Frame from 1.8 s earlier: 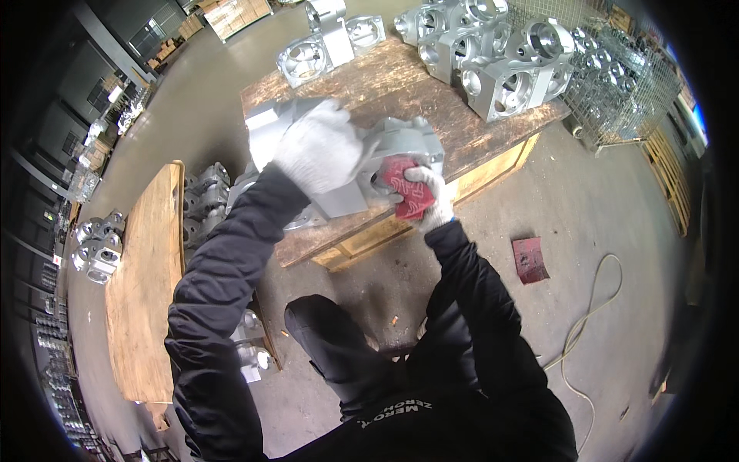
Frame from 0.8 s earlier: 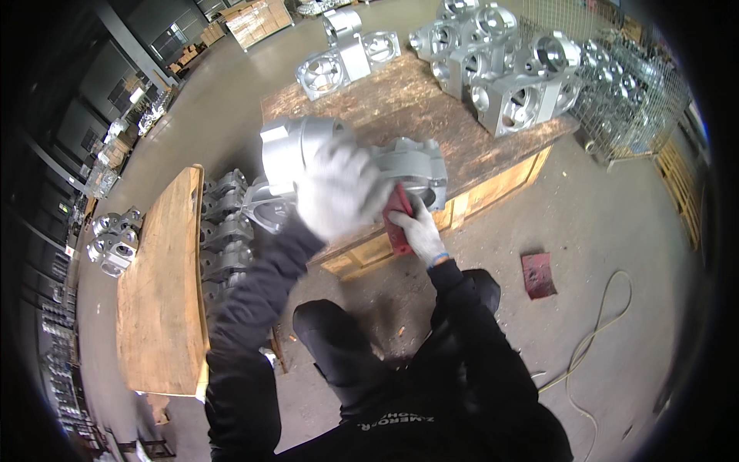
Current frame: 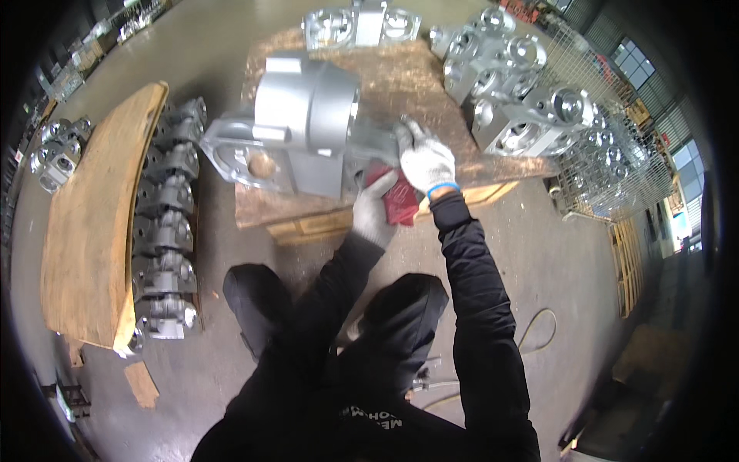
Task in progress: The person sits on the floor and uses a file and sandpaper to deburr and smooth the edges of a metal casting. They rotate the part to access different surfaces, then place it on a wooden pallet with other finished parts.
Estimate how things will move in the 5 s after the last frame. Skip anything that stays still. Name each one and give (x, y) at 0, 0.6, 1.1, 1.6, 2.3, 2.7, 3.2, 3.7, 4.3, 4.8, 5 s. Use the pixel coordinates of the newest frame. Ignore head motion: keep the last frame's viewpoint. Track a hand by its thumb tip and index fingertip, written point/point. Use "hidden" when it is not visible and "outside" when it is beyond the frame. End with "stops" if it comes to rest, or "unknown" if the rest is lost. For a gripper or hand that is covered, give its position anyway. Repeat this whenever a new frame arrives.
red sandpaper sheet: (395, 196) (398, 203) (402, 220) (406, 237) (439, 203) (393, 220) (381, 230) (379, 246) (423, 224) (301, 134) (301, 138)
left hand: (394, 175)/(393, 164) (401, 183)/(402, 176) (392, 198)/(389, 193) (416, 237)/(406, 215) (303, 67)/(267, 45) (264, 35)/(247, 29) (276, 38)/(262, 40) (279, 39)/(258, 39) (289, 39)/(269, 39) (288, 37)/(276, 41) (298, 33)/(279, 40)
right hand: (400, 129)/(406, 119) (393, 136)/(401, 123) (402, 137)/(410, 123) (426, 230)/(401, 222) (435, 197)/(437, 181) (402, 242)/(386, 215) (391, 244)/(378, 221) (379, 242)/(377, 228) (418, 240)/(425, 213) (312, 154)/(304, 125) (281, 126)/(282, 120)

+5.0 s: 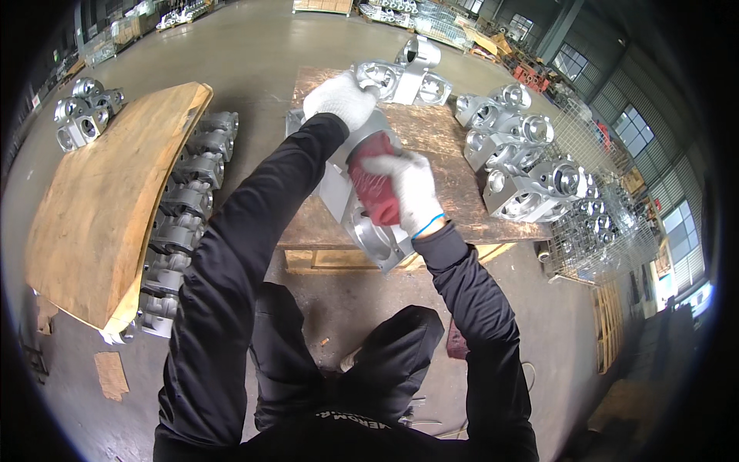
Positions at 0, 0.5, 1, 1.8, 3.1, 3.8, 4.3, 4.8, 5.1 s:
silver metal casting: (356, 185) (352, 183) (350, 180) (312, 186) (300, 188) (342, 188) (358, 195) (341, 192) (341, 200)
red sandpaper sheet: (374, 179) (378, 162) (430, 204) (387, 236) (342, 139) (393, 173) (431, 374) hidden hidden
left hand: (378, 89)/(356, 87) (372, 90)/(347, 85) (357, 87)/(339, 84) (328, 88)/(331, 89) (321, 93)/(325, 93) (352, 100)/(342, 93) (364, 102)/(348, 98) (349, 125)/(338, 114) (347, 147)/(335, 158)
right hand: (364, 165)/(358, 160) (388, 187)/(377, 161) (431, 206)/(426, 192) (404, 243)/(400, 226) (369, 141)/(365, 137) (393, 167)/(388, 164) (422, 371)/(437, 354) (443, 321)/(457, 315) (399, 219)/(368, 229)

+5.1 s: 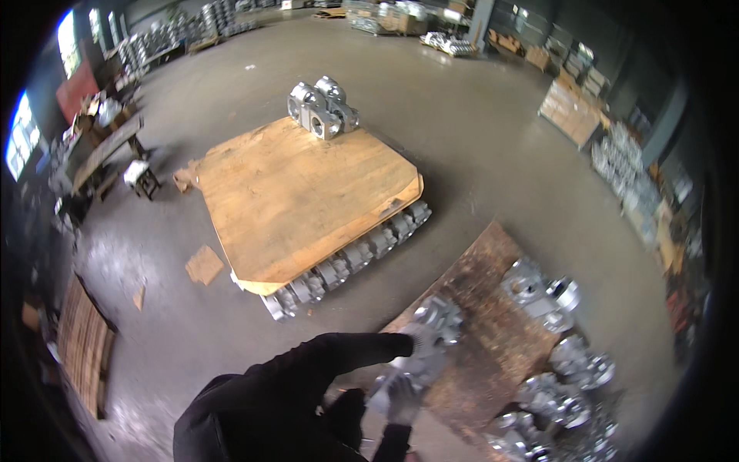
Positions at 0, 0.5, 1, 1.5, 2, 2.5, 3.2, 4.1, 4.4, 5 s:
silver metal casting: (420, 352) (362, 362) (198, 288) (144, 221) (153, 167) (202, 158) (294, 131) (292, 129) (293, 141) (285, 138)
left hand: (436, 347)/(429, 343) (383, 345)/(374, 351) (186, 269)/(197, 280) (116, 200)/(121, 201) (141, 150)/(144, 158) (202, 135)/(201, 145) (294, 109)/(292, 119) (266, 117)/(265, 123) (278, 123)/(280, 130) (282, 125)/(281, 130)
right hand: (425, 394)/(409, 383) (371, 361)/(386, 347) (219, 270)/(221, 262) (146, 225)/(150, 217) (150, 166)/(156, 165) (205, 157)/(208, 159) (307, 126)/(310, 131) (304, 116)/(301, 127) (307, 126)/(309, 135) (300, 129)/(297, 135)

